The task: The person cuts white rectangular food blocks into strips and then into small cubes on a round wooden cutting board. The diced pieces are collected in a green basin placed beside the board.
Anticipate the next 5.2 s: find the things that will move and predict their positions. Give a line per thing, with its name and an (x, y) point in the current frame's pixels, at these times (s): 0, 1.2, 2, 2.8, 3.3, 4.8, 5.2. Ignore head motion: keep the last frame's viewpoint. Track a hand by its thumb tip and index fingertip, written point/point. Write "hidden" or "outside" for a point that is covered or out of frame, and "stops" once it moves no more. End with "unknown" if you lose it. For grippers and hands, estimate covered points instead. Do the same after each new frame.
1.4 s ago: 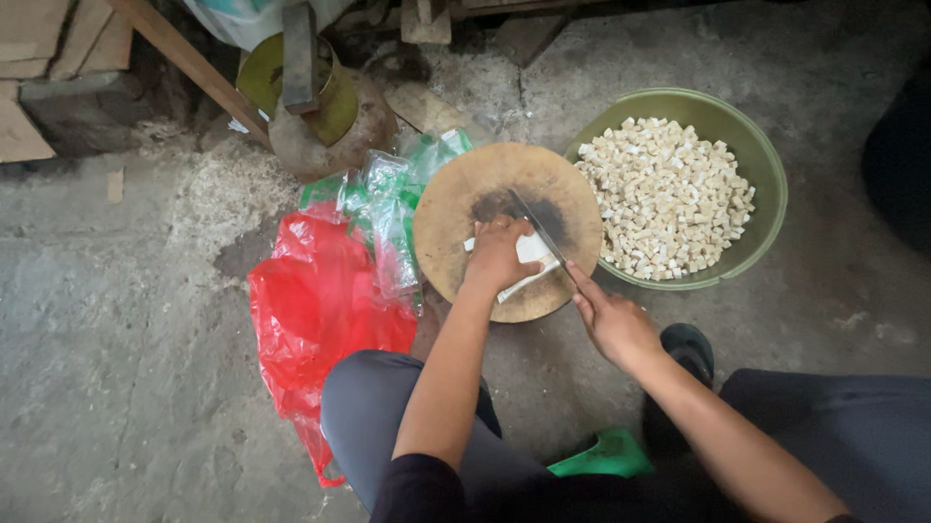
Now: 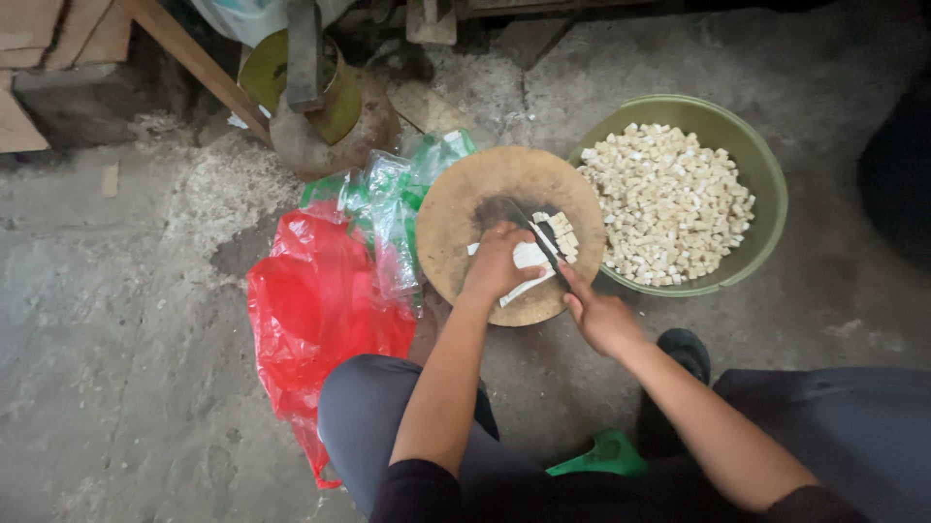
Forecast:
large knife with wooden handle: (547, 247) (535, 246) (543, 268) (542, 264) (533, 256) (659, 205) (606, 226)
left hand: (541, 275)/(532, 241) (531, 282)/(526, 245) (531, 279)/(523, 246) (525, 293)/(510, 248) (523, 290)/(518, 258) (525, 292)/(515, 254) (532, 310)/(500, 215)
right hand: (564, 297)/(561, 259) (557, 307)/(554, 268) (557, 318)/(554, 276) (569, 324)/(566, 284) (558, 319)/(554, 280) (657, 242)/(668, 213) (618, 277)/(624, 239)

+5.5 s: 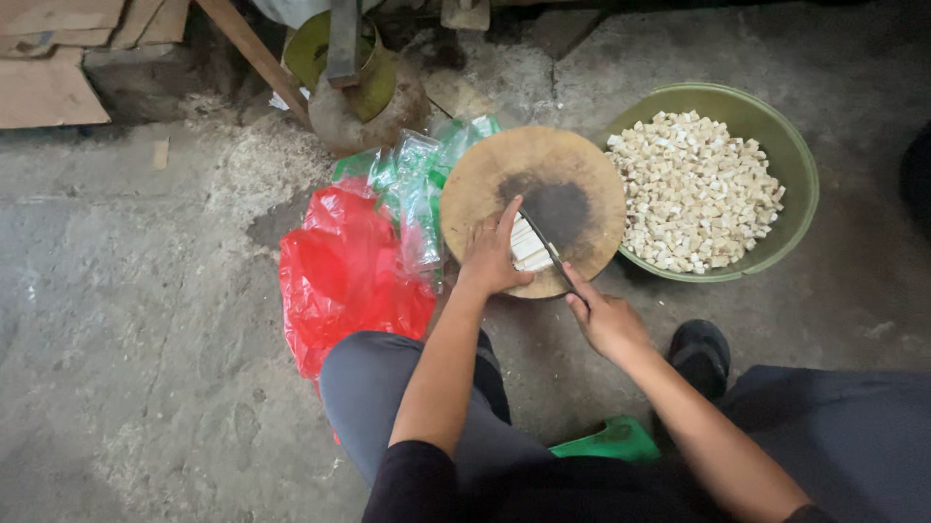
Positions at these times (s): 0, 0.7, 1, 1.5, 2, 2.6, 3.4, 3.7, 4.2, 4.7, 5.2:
large knife with wooden handle: (551, 250) (551, 234) (545, 234) (545, 234) (546, 234) (541, 232) (536, 234) (538, 237) (539, 232) (539, 238) (532, 236)
left hand: (531, 279)/(516, 197) (541, 265)/(516, 193) (534, 260)/(527, 228) (534, 260)/(527, 231) (532, 257)/(524, 228) (537, 258)/(528, 230) (533, 258)/(522, 232) (536, 259)/(526, 235) (534, 261)/(520, 226) (532, 258)/(520, 233) (532, 260)/(520, 236)
right hand: (568, 300)/(568, 263) (573, 288)/(576, 251) (568, 292)/(569, 254) (564, 289)/(564, 253) (569, 288)/(568, 251) (559, 276)/(559, 242) (557, 296)/(557, 257) (556, 291)/(556, 255) (563, 288)/(565, 251) (555, 296)/(557, 256) (546, 283)/(545, 248)

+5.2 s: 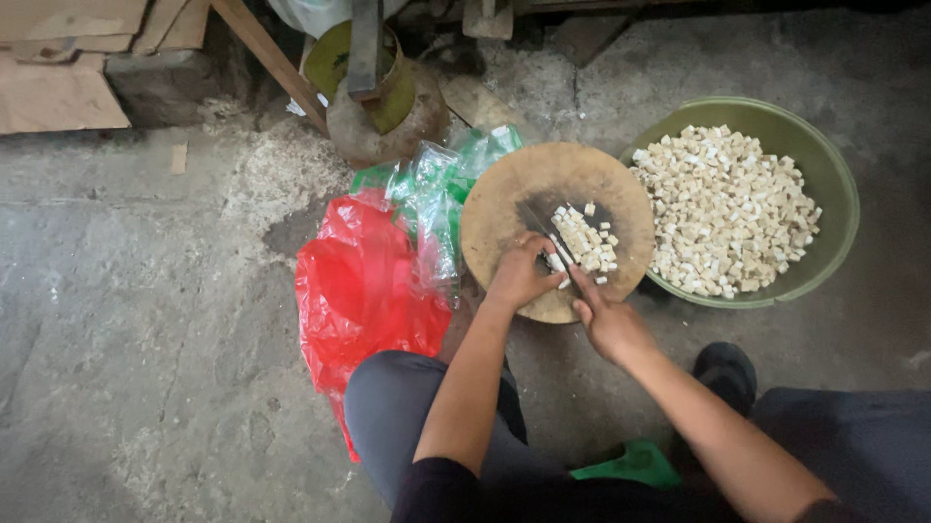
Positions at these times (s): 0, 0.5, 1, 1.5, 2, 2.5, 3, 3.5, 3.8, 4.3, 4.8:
large knife with wooden handle: (560, 251) (575, 248) outside outside outside (860, 166) (617, 142) (580, 194) (555, 209) (559, 231) (554, 236)
white food block sliced into strips: (556, 264) (561, 264) (587, 245) (659, 195) hidden hidden hidden hidden hidden hidden hidden
red plastic bag: (367, 296) (367, 296) (367, 296) (367, 296) (367, 296) (367, 296) (367, 296) (367, 296) (369, 254) (362, 282) (354, 284)
left hand: (560, 276)/(547, 251) (563, 271)/(550, 247) (613, 293)/(579, 210) (685, 238)/(662, 159) (741, 236)/(722, 163) (717, 165)/(694, 126) (355, 187)/(332, 161) (342, 317)/(348, 333) (387, 282)/(392, 290) (389, 282)/(394, 287) (393, 307)/(397, 311)
right hand: (574, 301)/(573, 264) (598, 279)/(594, 244) outside outside outside (872, 239)/(895, 201) (649, 199)/(638, 165) (603, 239)/(607, 204) (583, 257)/(583, 224) (586, 281)/(581, 250) (585, 282)/(578, 246)

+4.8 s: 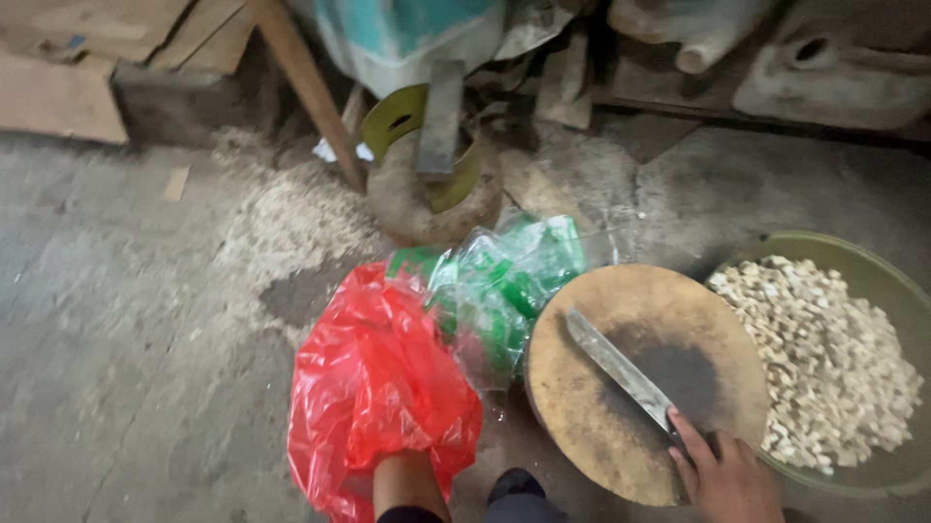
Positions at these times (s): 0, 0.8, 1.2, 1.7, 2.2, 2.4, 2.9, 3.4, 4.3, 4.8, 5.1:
large knife with wooden handle: (637, 385) (753, 391) outside outside outside outside outside outside outside outside outside
whole white rectangular food block: hidden outside (522, 502) (868, 511) outside outside outside outside outside outside outside
clear plastic wrapper with green print: hidden outside (522, 502) (868, 511) outside outside outside outside outside outside outside
red plastic bag: (378, 392) (387, 477) stops
left hand: (411, 410)/(413, 413) outside outside/(522, 464) (898, 502)/(841, 433) outside/(863, 483) outside/(885, 516) outside outside (787, 458)/(869, 491) outside/(904, 498) outside/(902, 488)
right hand: (674, 454)/(671, 409) (777, 451)/(778, 393) outside outside outside outside outside outside outside outside outside

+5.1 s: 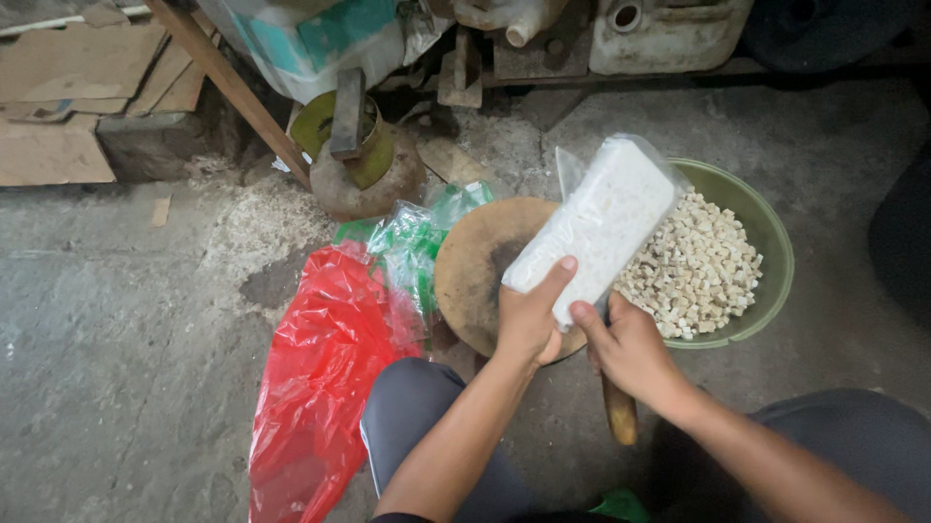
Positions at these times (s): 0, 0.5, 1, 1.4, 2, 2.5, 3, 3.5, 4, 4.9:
large knife with wooden handle: (602, 312) (564, 326) (562, 342) (540, 356) (535, 371) (554, 258) (598, 337) stops
whole white rectangular food block: (594, 230) (580, 233) (546, 271) (480, 239) (445, 238) (442, 234) (523, 264) (475, 242) (569, 310) (505, 307)
clear plastic wrapper with green print: (594, 230) (580, 233) (546, 271) (480, 239) (444, 238) (441, 234) (522, 254) (553, 373) (656, 273) (608, 257)
left hand: (570, 266)/(566, 246) (538, 244)/(549, 230) (484, 235)/(583, 234) (455, 219)/(507, 208) (404, 234)/(460, 185) (411, 249)/(450, 219) (532, 263)/(520, 233) (458, 242)/(447, 221) (562, 283)/(580, 269) (585, 320)/(546, 225)
right hand: (578, 305)/(587, 319) (556, 349)/(574, 353) (574, 325)/(578, 362) (567, 370)/(564, 405) (577, 378)/(573, 413) (582, 302)/(575, 270) (557, 201)/(560, 196) (569, 470)/(570, 461) (703, 236)/(703, 237) (648, 273)/(645, 274)

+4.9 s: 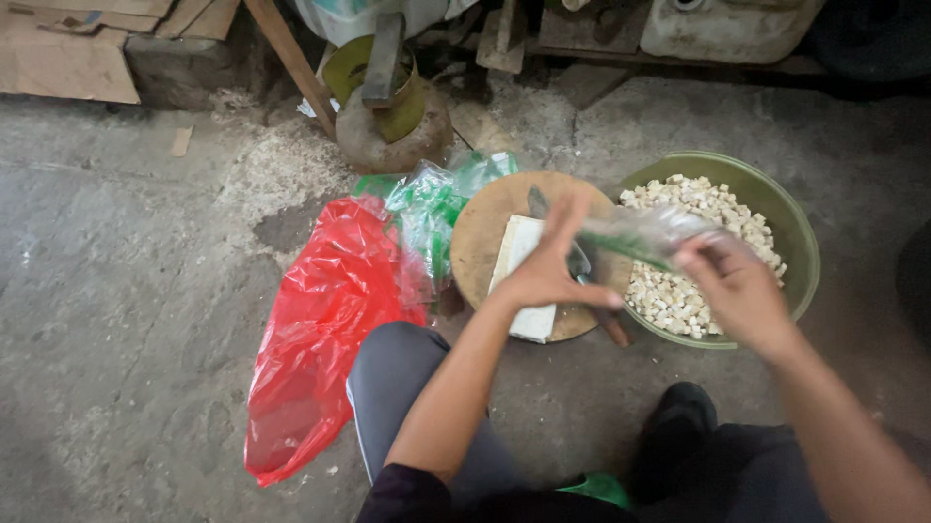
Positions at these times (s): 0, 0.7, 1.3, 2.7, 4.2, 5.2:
large knife with wooden handle: (577, 261) (579, 249) (619, 230) (588, 287) (572, 270) (600, 341)
whole white rectangular food block: (524, 276) (524, 276) (534, 273) (548, 258) (549, 245) (552, 250)
clear plastic wrapper with green print: (640, 237) (382, 179) (396, 243) stops
left hand: (605, 298)/(581, 196) (390, 188)/(344, 208) (549, 285)/(501, 251) (535, 277)/(497, 240) (562, 308)/(532, 213) (561, 307)/(553, 222)
right hand: (678, 258)/(675, 260) (592, 302)/(593, 270) (629, 282)/(632, 259) (598, 338)/(612, 306) (580, 311)/(598, 309) (624, 417)/(644, 415)

